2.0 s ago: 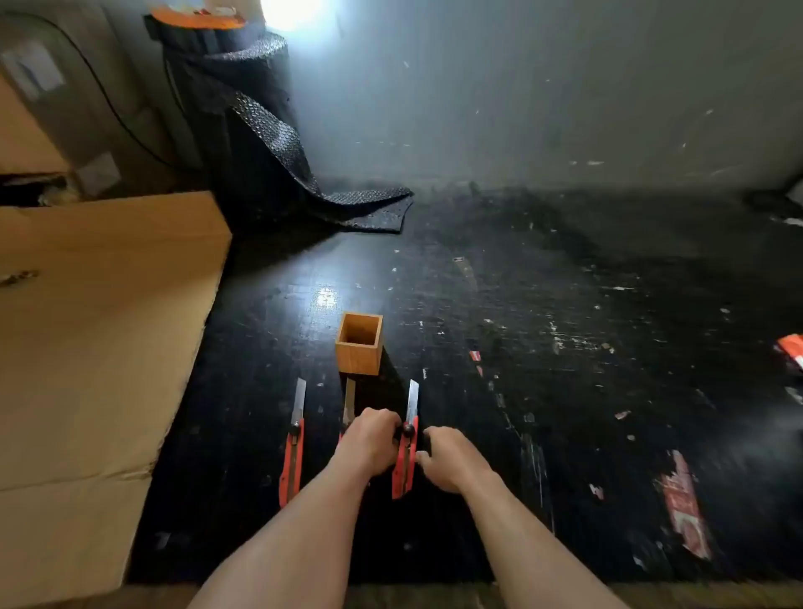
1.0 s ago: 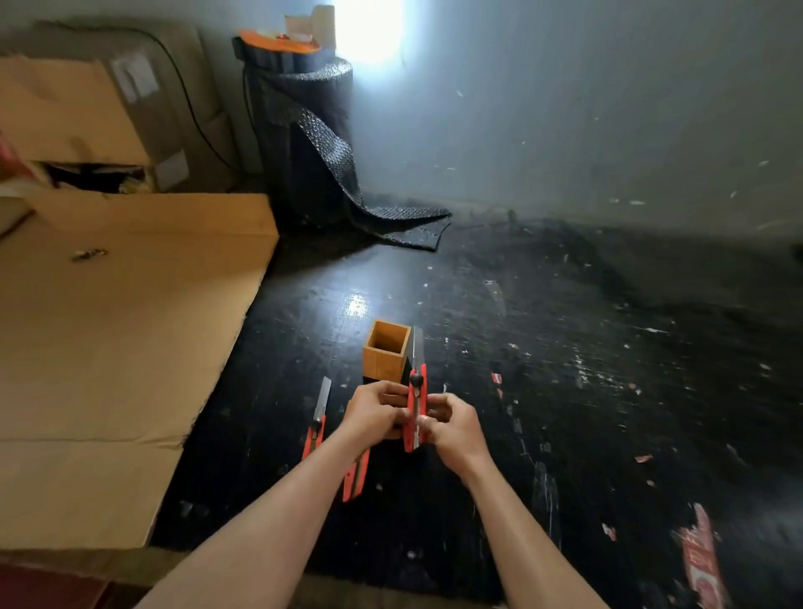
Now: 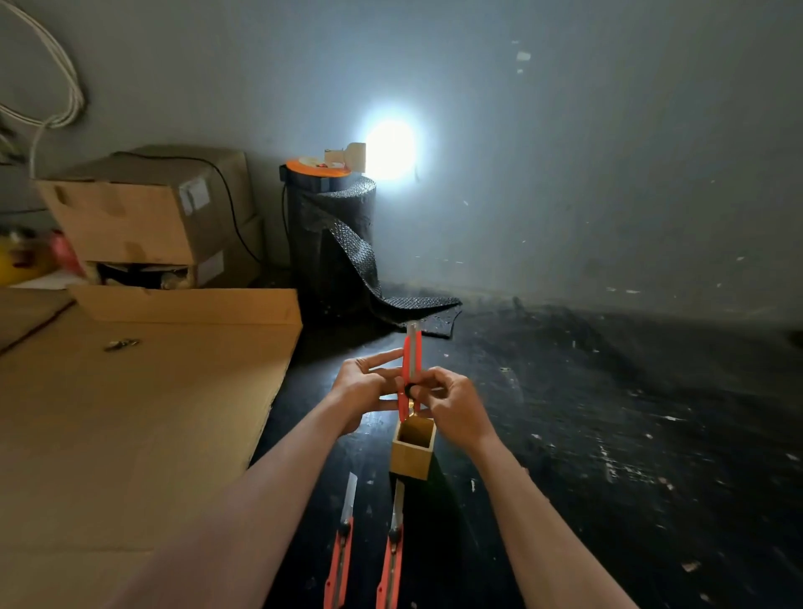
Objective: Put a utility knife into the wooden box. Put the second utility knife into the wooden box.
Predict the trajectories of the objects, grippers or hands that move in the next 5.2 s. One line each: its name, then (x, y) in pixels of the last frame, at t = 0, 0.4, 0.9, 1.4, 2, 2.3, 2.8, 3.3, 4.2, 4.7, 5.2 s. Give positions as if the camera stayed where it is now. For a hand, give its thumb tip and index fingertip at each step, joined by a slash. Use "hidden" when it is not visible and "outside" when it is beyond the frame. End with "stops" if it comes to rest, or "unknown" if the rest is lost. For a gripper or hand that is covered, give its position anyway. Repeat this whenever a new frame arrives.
red utility knife: (410, 373) (416, 351) (413, 344) (412, 342) (417, 362) (426, 376) (424, 406) (424, 407) (424, 409) (424, 409) hidden
red utility knife: (393, 556) (393, 556) (393, 556) (393, 556) (393, 556) (393, 556) (393, 556) (393, 556) (396, 551) (409, 523) (429, 421)
left hand: (400, 385)/(406, 358) (408, 365)/(413, 338) (408, 356)/(411, 330) (405, 354)/(409, 330) (409, 376)/(416, 349) (400, 404)/(399, 376) (415, 446)/(406, 399) (416, 438)/(403, 392) (393, 556)/(402, 541) (403, 529)/(409, 507) (418, 433)/(433, 410)
right hand: (413, 389)/(406, 386) (410, 381)/(414, 368) (407, 371)/(412, 355) (406, 372)/(408, 357) (420, 359)/(432, 345) (431, 375)/(430, 368) (427, 407)/(426, 402) (434, 401)/(430, 396) (401, 561)/(395, 550) (408, 532)/(414, 515) (437, 404)/(435, 382)

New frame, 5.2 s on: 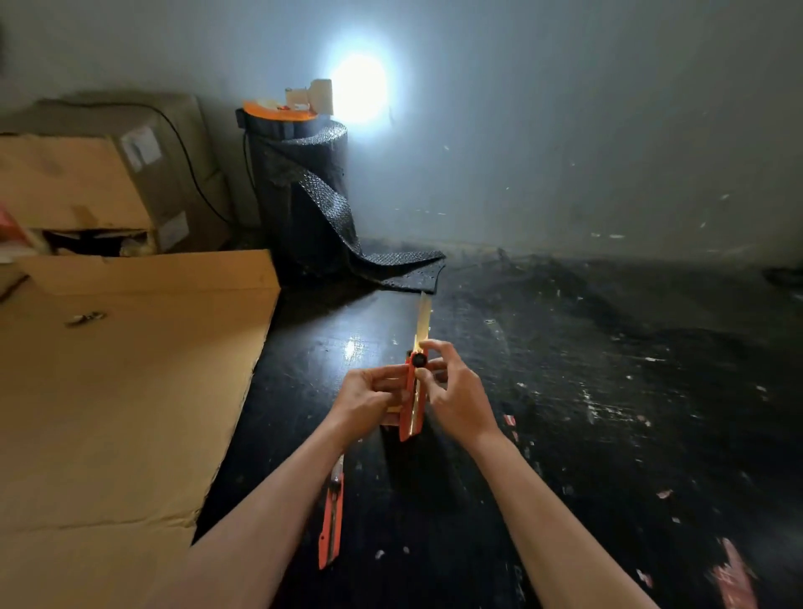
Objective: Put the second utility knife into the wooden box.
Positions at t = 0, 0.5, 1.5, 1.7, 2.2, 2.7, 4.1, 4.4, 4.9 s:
red utility knife: (414, 387) (415, 377) (415, 367) (415, 362) (416, 334) (419, 340) (417, 321) stops
left hand: (403, 400)/(417, 376) (397, 390)/(415, 363) (400, 378)/(415, 352) (400, 373)/(416, 349) (406, 346)/(417, 320) (403, 355)/(418, 330) (411, 316)/(415, 306) stops
right hand: (421, 370)/(419, 347) (425, 361)/(417, 346) (427, 361)/(416, 339) (426, 362)/(416, 343) (422, 346)/(417, 326) (418, 353)/(418, 336) (414, 364)/(415, 338) (415, 359)/(418, 336) (418, 362)/(414, 344)

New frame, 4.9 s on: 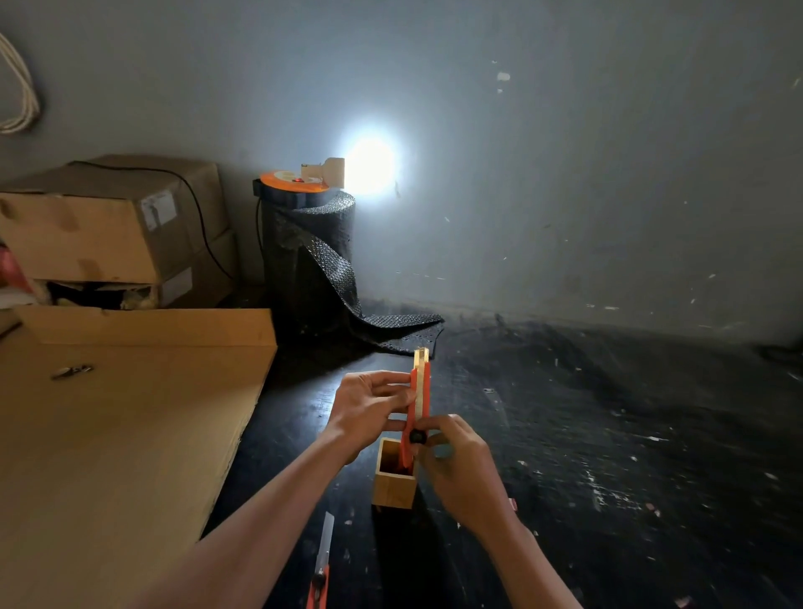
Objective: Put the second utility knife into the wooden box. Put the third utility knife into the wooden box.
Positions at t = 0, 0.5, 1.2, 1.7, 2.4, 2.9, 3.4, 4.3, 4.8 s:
red utility knife: (418, 406) (412, 422) (398, 438) (392, 445) stops
red utility knife: (319, 585) (319, 585) (319, 585) (319, 585) (308, 601) (317, 599) (362, 505) (411, 420) (409, 401)
left hand: (412, 398)/(415, 382) (408, 413)/(409, 399) (393, 475)/(379, 435) (389, 472)/(383, 436) (317, 571)/(317, 553) outside/(323, 599) (356, 532)/(363, 497) (400, 446)/(412, 409) (400, 421)/(408, 387)
right hand: (418, 445)/(415, 425) (413, 422)/(424, 397) (402, 434)/(402, 430) (401, 438)/(399, 438) (339, 563)/(342, 548) outside/(320, 605) (367, 532)/(371, 510) (412, 420)/(412, 413) (411, 443)/(406, 418)

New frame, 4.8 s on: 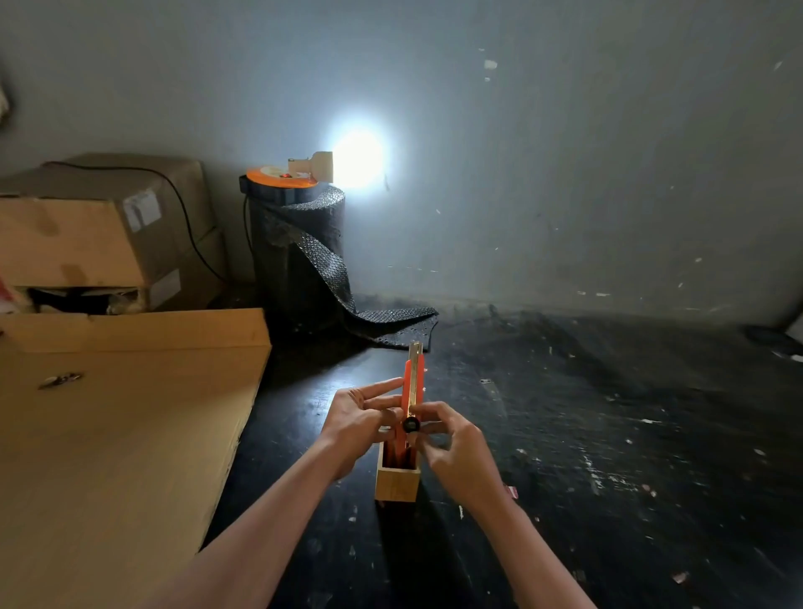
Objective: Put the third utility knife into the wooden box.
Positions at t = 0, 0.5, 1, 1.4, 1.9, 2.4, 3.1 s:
red utility knife: (412, 397) (415, 389) (415, 388) (414, 392) (414, 407) (419, 418) (411, 449)
left hand: (402, 417)/(408, 383) (411, 411)/(412, 376) (408, 411)/(408, 376) (408, 413)/(407, 380) (405, 427)/(409, 393) (395, 454)/(382, 423) (392, 467)/(386, 444)
right hand: (414, 438)/(408, 413) (418, 428)/(416, 404) (412, 425)/(418, 413) (411, 429)/(415, 416) (414, 401)/(425, 377) (418, 412)/(420, 410) (418, 440)/(416, 433)

